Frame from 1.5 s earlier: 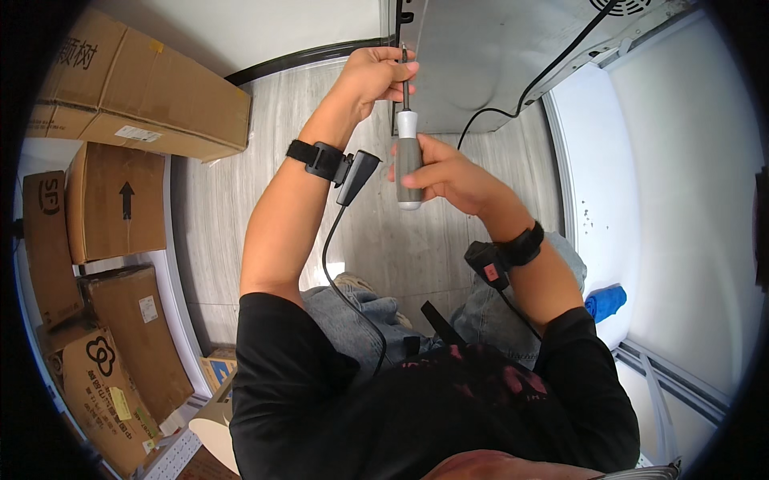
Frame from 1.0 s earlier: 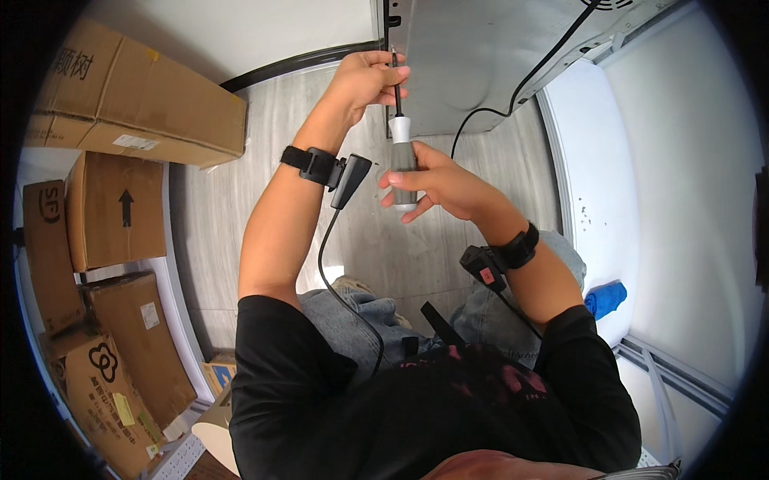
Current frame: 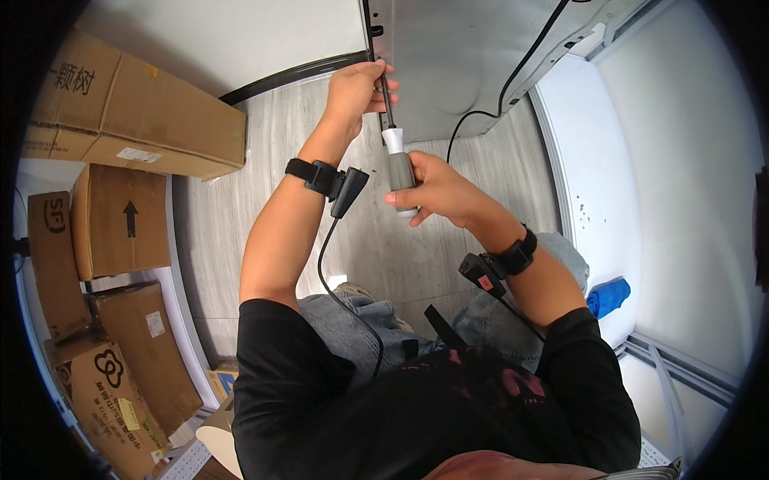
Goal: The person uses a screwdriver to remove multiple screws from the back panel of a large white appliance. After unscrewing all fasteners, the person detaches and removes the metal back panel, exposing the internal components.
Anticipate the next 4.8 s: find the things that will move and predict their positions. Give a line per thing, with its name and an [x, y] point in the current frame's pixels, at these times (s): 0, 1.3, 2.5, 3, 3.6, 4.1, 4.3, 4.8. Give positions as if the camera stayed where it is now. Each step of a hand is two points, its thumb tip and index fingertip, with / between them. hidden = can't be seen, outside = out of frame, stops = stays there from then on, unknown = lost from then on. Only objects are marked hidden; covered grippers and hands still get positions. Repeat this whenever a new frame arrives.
screwdriver with gray and white handle: [393, 140] [648, 215] [443, 107] [414, 117] [413, 120] [411, 122] [409, 121] [405, 125]
small silver screw: [381, 60] [619, 182] hidden hidden hidden hidden hidden hidden
left hand: [380, 65]/[391, 71] [618, 183]/[617, 181] [399, 91]/[411, 88] [392, 81]/[402, 80] [396, 79]/[405, 79] stops
right hand: [387, 199]/[393, 179] [653, 232]/[648, 225] [462, 124]/[460, 115] [424, 131]/[418, 134] [428, 134]/[418, 138] [414, 141]/[415, 136] [413, 138]/[410, 134] [408, 139]/[405, 136]

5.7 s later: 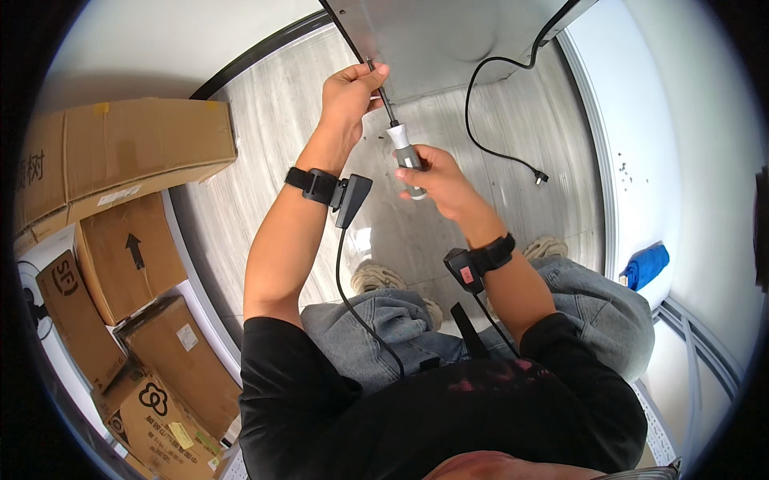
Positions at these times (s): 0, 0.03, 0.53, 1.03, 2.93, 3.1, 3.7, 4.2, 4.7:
screwdriver with gray and white handle: [399, 137] [399, 137] [398, 139] [397, 141] [493, 148] [569, 157] [664, 177] [657, 168] [525, 126]
small silver screw: [369, 61] [369, 61] [371, 62] [371, 63] [483, 81] [576, 97] [655, 148] hidden hidden
left hand: [385, 68]/[384, 70] [384, 68]/[383, 70] [386, 69]/[386, 72] [383, 70]/[386, 71] [477, 74]/[482, 78] [571, 89]/[573, 93] [652, 150]/[653, 146] [641, 145]/[644, 137] [500, 81]/[507, 81]
right hand: [399, 169]/[396, 156] [398, 170]/[396, 156] [399, 180]/[398, 157] [402, 184]/[397, 167] [501, 194]/[496, 180] [569, 195]/[563, 182] [653, 190]/[654, 177] [647, 181]/[648, 168] [523, 152]/[521, 144]

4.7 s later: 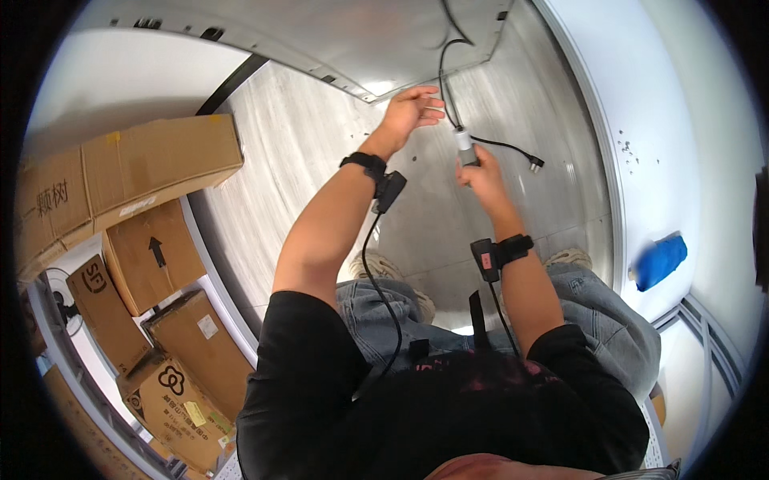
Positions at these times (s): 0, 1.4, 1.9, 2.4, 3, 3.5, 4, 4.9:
screwdriver with gray and white handle: [464, 140] [343, 141] [345, 141] [342, 140] [338, 145] [334, 149] [336, 148] [340, 149]
left hand: [429, 95]/[440, 90] [322, 101]/[329, 98] [323, 100]/[329, 98] [322, 99]/[329, 98] [329, 100]/[329, 101] stops
right hand: [464, 171]/[462, 162] [352, 156]/[351, 159] [357, 154]/[348, 159] [353, 154]/[344, 161] [340, 172]/[344, 163] [334, 174]/[337, 169] [334, 178]/[339, 166] [340, 184]/[345, 172]

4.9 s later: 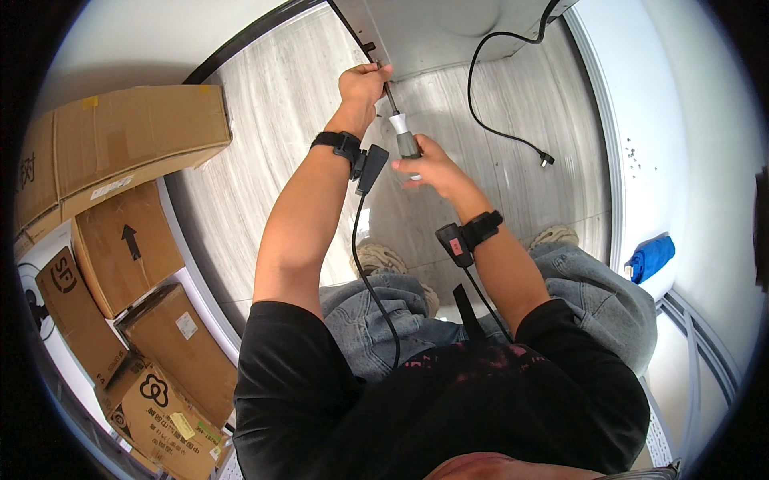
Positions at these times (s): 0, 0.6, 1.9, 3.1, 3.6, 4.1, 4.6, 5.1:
screwdriver with gray and white handle: [399, 124] [401, 123] [414, 121] [652, 174] [638, 166] [474, 176] [424, 149] [423, 136]
small silver screw: [380, 65] [380, 63] [388, 69] [658, 131] hidden hidden hidden hidden
left hand: [389, 69]/[384, 69] [390, 66]/[385, 68] [387, 62]/[393, 64] [657, 136]/[657, 130] [637, 140]/[637, 135] [455, 131]/[466, 127] [402, 105]/[406, 101] [401, 95]/[404, 90]
right hand: [400, 164]/[401, 151] [410, 155]/[403, 142] [415, 154]/[418, 144] [645, 187]/[646, 175] [630, 185]/[631, 170] [480, 207]/[477, 192] [439, 172]/[433, 171] [443, 156]/[430, 158]

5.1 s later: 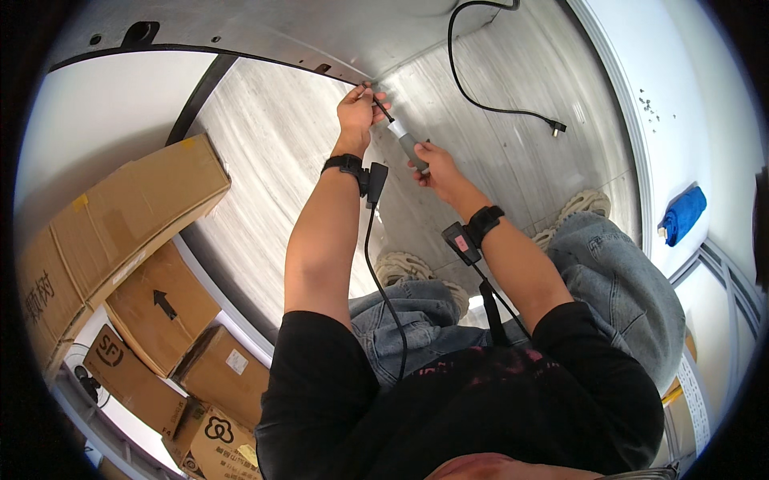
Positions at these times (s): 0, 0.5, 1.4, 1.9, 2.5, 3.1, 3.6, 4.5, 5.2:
right hand: [418, 145]/[410, 149] [418, 143]/[409, 150] [402, 167]/[403, 150] [401, 169]/[403, 149] [408, 164]/[412, 143] [413, 159]/[413, 140] [410, 157]/[418, 136] [410, 160]/[414, 147] [404, 166]/[408, 144]

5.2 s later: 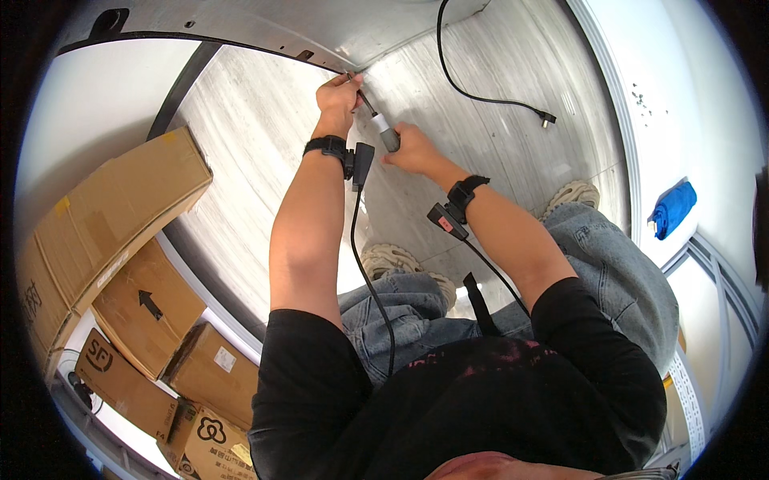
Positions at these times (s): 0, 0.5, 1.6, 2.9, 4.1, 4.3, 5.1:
screwdriver with gray and white handle: [380, 122] [385, 121] [528, 85] [716, 100] [608, 35] stops
small silver screw: [348, 76] [351, 78] [449, 71] hidden hidden hidden hidden
left hand: [358, 79]/[355, 78] [352, 77]/[356, 76] [448, 67]/[454, 69] [670, 70]/[671, 60] outside stops
right hand: [389, 159]/[393, 136] [393, 160]/[403, 139] [572, 118]/[568, 93] [723, 134]/[720, 117] [633, 61]/[621, 73] [632, 59]/[621, 72] [631, 54]/[615, 62]

